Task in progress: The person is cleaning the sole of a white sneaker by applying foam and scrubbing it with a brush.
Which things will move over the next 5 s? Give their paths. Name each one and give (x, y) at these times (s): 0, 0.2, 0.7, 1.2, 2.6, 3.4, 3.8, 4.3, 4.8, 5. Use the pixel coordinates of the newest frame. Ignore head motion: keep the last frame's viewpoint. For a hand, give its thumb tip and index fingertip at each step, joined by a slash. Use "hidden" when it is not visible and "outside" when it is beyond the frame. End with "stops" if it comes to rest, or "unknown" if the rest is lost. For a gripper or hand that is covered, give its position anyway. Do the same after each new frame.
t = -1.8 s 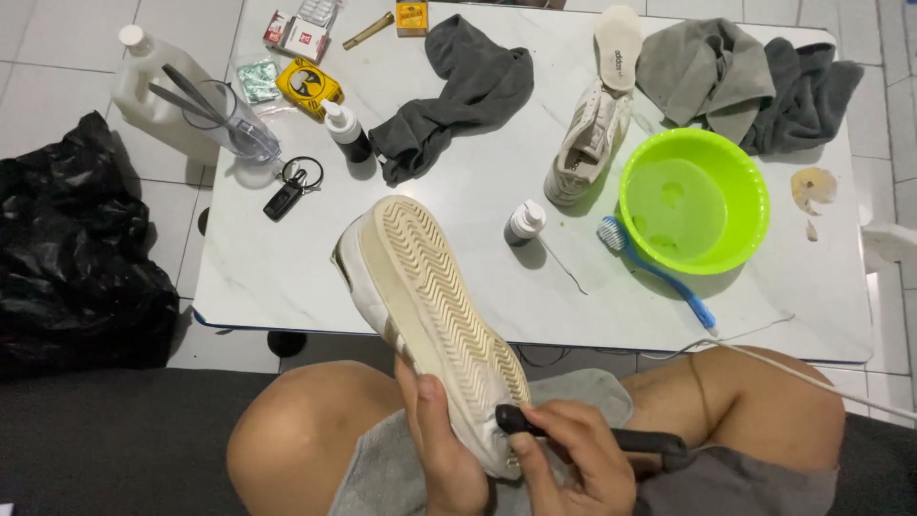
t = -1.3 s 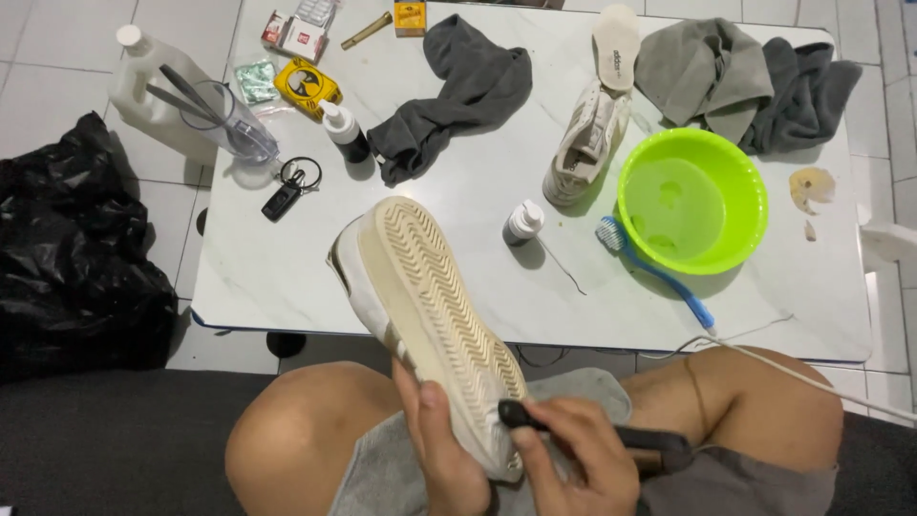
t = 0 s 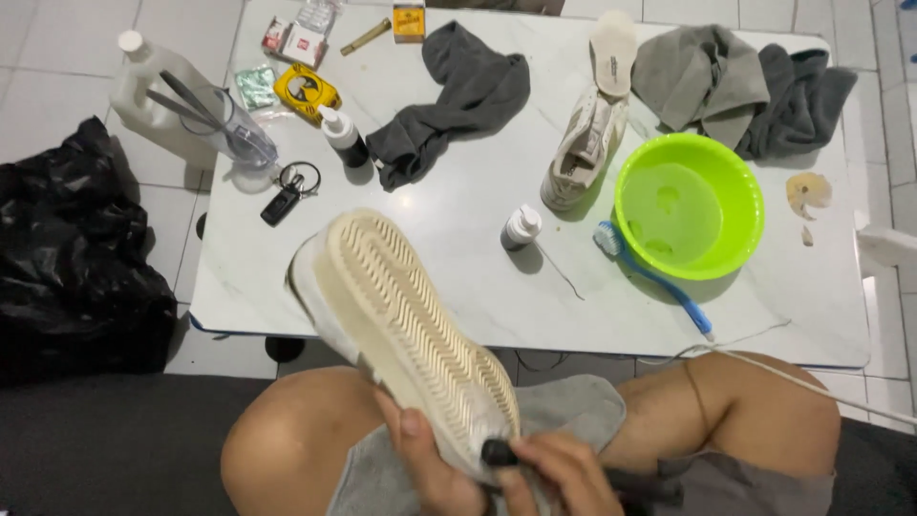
white sneaker with cream herringbone sole: (405, 338) (414, 333) (423, 329) (440, 337) (405, 335) (403, 331) (394, 335) (417, 332) (409, 332) (442, 332)
black-handled scrub brush: (576, 473) (587, 451) (595, 449) (586, 462) (590, 459) (583, 431) (587, 463) (584, 444) (578, 453) (603, 433)
left hand: (419, 419)/(389, 352) (424, 408)/(396, 340) (428, 398)/(408, 327) (426, 387)/(425, 324) (420, 422)/(382, 350) (426, 422)/(377, 349) (418, 431)/(374, 362) (412, 399)/(401, 331) (413, 405)/(393, 333) (416, 385)/(429, 328)
right hand: (511, 463)/(522, 434) (510, 445)/(527, 422) (516, 452)/(533, 428) (506, 462)/(526, 438) (514, 458)/(529, 432) (517, 451)/(528, 423) (512, 462)/(528, 435) (506, 452)/(522, 426) (507, 455)/(522, 427) (527, 446)/(542, 421)

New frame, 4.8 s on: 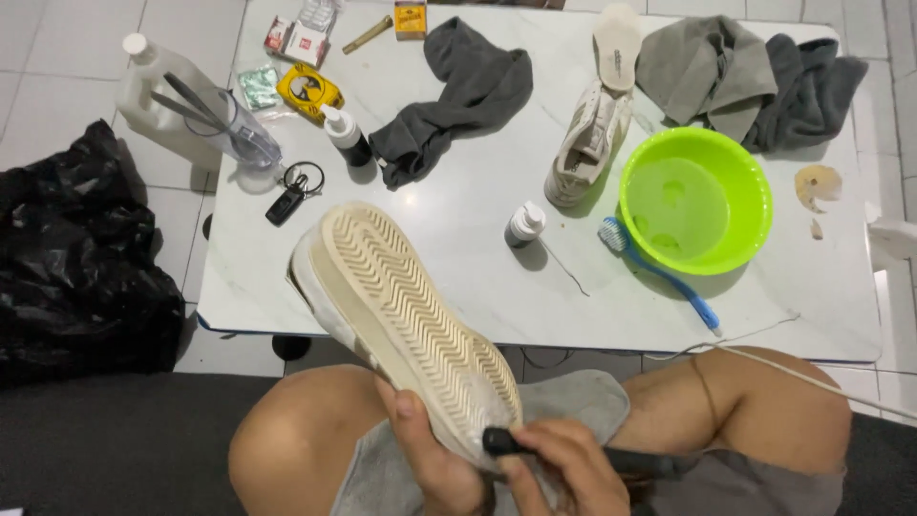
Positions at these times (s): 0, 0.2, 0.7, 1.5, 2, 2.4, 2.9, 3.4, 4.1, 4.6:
white sneaker with cream herringbone sole: (408, 333) (442, 333) (494, 358) (501, 367) (507, 368) (506, 372) (495, 369) (432, 336) (415, 332) (408, 337)
black-handled scrub brush: (580, 454) (605, 435) (625, 390) (623, 418) (605, 373) (603, 357) (598, 377) (599, 419) (599, 460) (586, 444)
left hand: (412, 407)/(393, 334) (416, 386)/(429, 328) (440, 364)/(492, 327) (450, 372)/(504, 342) (459, 372)/(510, 338) (462, 377)/(513, 347) (455, 372)/(508, 337) (444, 414)/(418, 345) (443, 417)/(400, 342) (430, 426)/(389, 350)
right hand: (509, 456)/(523, 429) (529, 448)/(543, 422) (539, 424)/(547, 382) (529, 465)/(530, 432) (522, 421)/(518, 390) (517, 399)/(518, 365) (517, 406)/(519, 375) (523, 436)/(534, 407) (530, 463)/(539, 430) (516, 452)/(524, 420)

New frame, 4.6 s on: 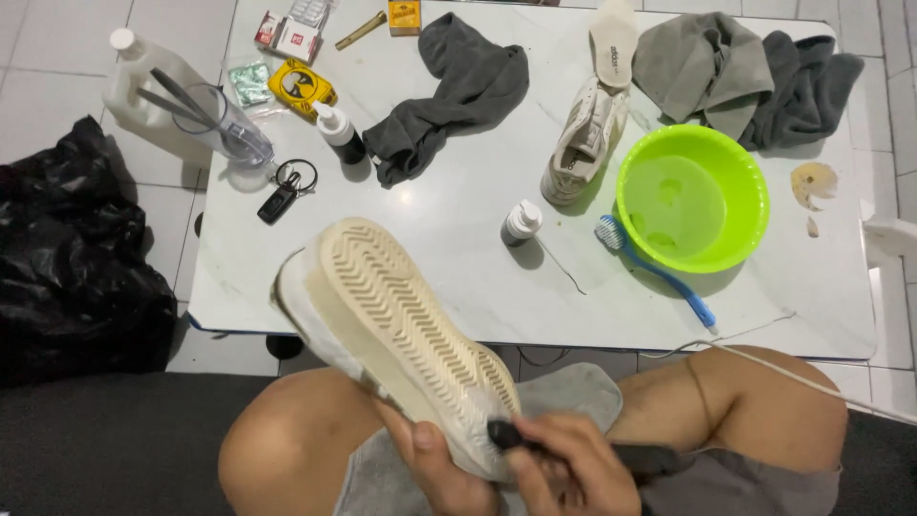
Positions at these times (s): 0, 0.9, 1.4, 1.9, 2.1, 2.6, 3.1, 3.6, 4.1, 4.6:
white sneaker with cream herringbone sole: (400, 341) (402, 338) (410, 333) (408, 338) (412, 344) (424, 343) (448, 350) (446, 343) (459, 348) (461, 349)
black-handled scrub brush: (582, 447) (589, 422) (587, 424) (586, 425) (585, 424) (589, 424) (598, 443) stops
left hand: (422, 433)/(380, 354) (434, 438)/(388, 361) (438, 426)/(400, 350) (436, 427)/(398, 351) (432, 428)/(399, 352) (438, 417)/(408, 339) (430, 399)/(426, 332) (435, 393)/(430, 327) (446, 390)/(437, 328) (450, 386)/(443, 329)
right hand: (511, 456)/(519, 424) (517, 440)/(528, 412) (520, 441)/(528, 411) (517, 440)/(528, 412) (518, 434)/(528, 409) (518, 434)/(529, 402) (514, 449)/(528, 428) (525, 448)/(541, 426) stops

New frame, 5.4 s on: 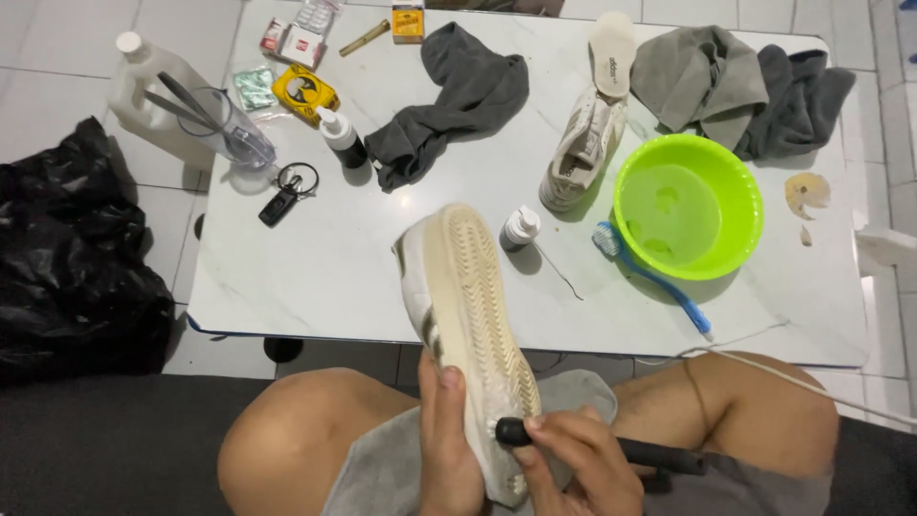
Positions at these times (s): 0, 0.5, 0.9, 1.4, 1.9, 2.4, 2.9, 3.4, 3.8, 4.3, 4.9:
white sneaker with cream herringbone sole: (466, 347) (482, 352) (466, 352) (461, 348) (433, 342) (427, 342) (423, 339) (479, 356) (493, 361) (482, 353) (471, 351)
black-handled scrub brush: (599, 447) (610, 450) (609, 440) (603, 420) (590, 427) (587, 432) (593, 424) (646, 415) (653, 424) (621, 459) (620, 458)
left hand: (449, 374)/(450, 326) (458, 375)/(467, 330) (444, 384)/(443, 329) (454, 391)/(443, 330) (436, 408)/(410, 340) (443, 409)/(402, 341) (444, 425)/(403, 349) (419, 388)/(475, 337) (434, 392)/(489, 338) (451, 403)/(468, 332) (451, 392)/(446, 326)
right hand: (516, 443)/(533, 427) (532, 449)/(548, 433) (527, 434)/(541, 413) (525, 427)/(539, 396) (510, 440)/(526, 411) (514, 432)/(524, 401) (520, 444)/(530, 415) (576, 421)/(589, 388) (573, 433)/(586, 396) (523, 453)/(535, 428) (528, 451)/(539, 425)

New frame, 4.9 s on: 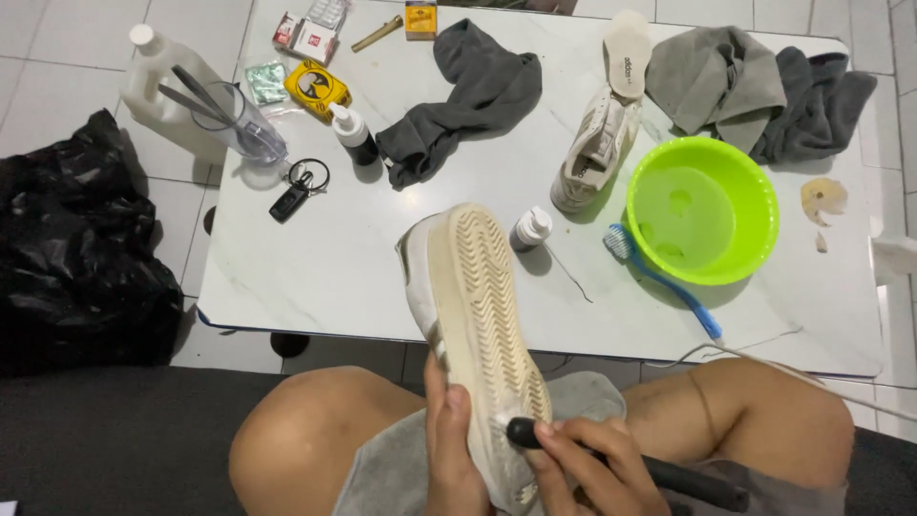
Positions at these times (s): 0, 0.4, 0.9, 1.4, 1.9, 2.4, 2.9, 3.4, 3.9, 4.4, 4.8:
white sneaker with cream herringbone sole: (477, 353) (494, 357) (492, 356) (485, 348) (498, 357) (482, 351) (458, 338) (450, 334) (467, 338) (495, 362) (483, 351)
left hand: (457, 394)/(452, 327) (465, 388)/(471, 331) (460, 380)/(478, 332) (459, 372)/(476, 330) (464, 368)/(493, 335) (455, 369)/(473, 329) (447, 381)/(439, 324) (453, 387)/(430, 324) (455, 374)/(454, 323) (457, 362)/(491, 337) (449, 364)/(481, 337)
right hand: (532, 455)/(544, 429) (529, 459)/(539, 434) (530, 471)/(544, 451) (529, 468)/(542, 446) (539, 471)/(550, 450) (532, 471)/(546, 449) (536, 467)/(549, 442) (542, 474)/(549, 445) (530, 468)/(540, 448) (530, 463)/(533, 455) (529, 462)/(540, 444)

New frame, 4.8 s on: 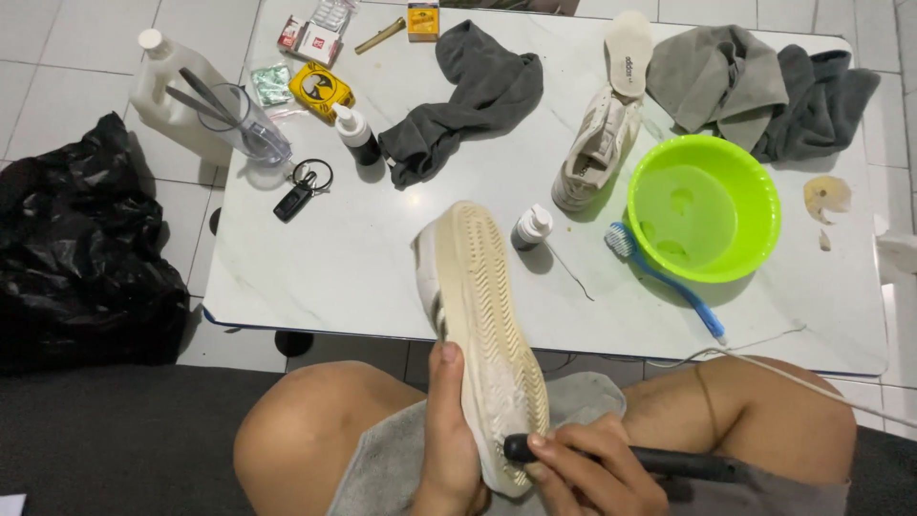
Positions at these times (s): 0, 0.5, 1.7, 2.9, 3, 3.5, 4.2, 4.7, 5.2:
white sneaker with cream herringbone sole: (481, 344) (451, 339) (392, 335) (414, 336) (409, 337) (398, 336) (408, 340) stops
black-handled scrub brush: (619, 459) (610, 465) (602, 448) (594, 464) (596, 457) (597, 448) (597, 470) (595, 477) (591, 478)
left hand: (448, 357)/(481, 330) (425, 372)/(441, 319) (410, 415)/(386, 344) (414, 405)/(399, 345) (412, 413)/(384, 348) (418, 422)/(373, 352) (419, 423)/(377, 357) (421, 426)/(379, 359) (413, 430)/(377, 366)

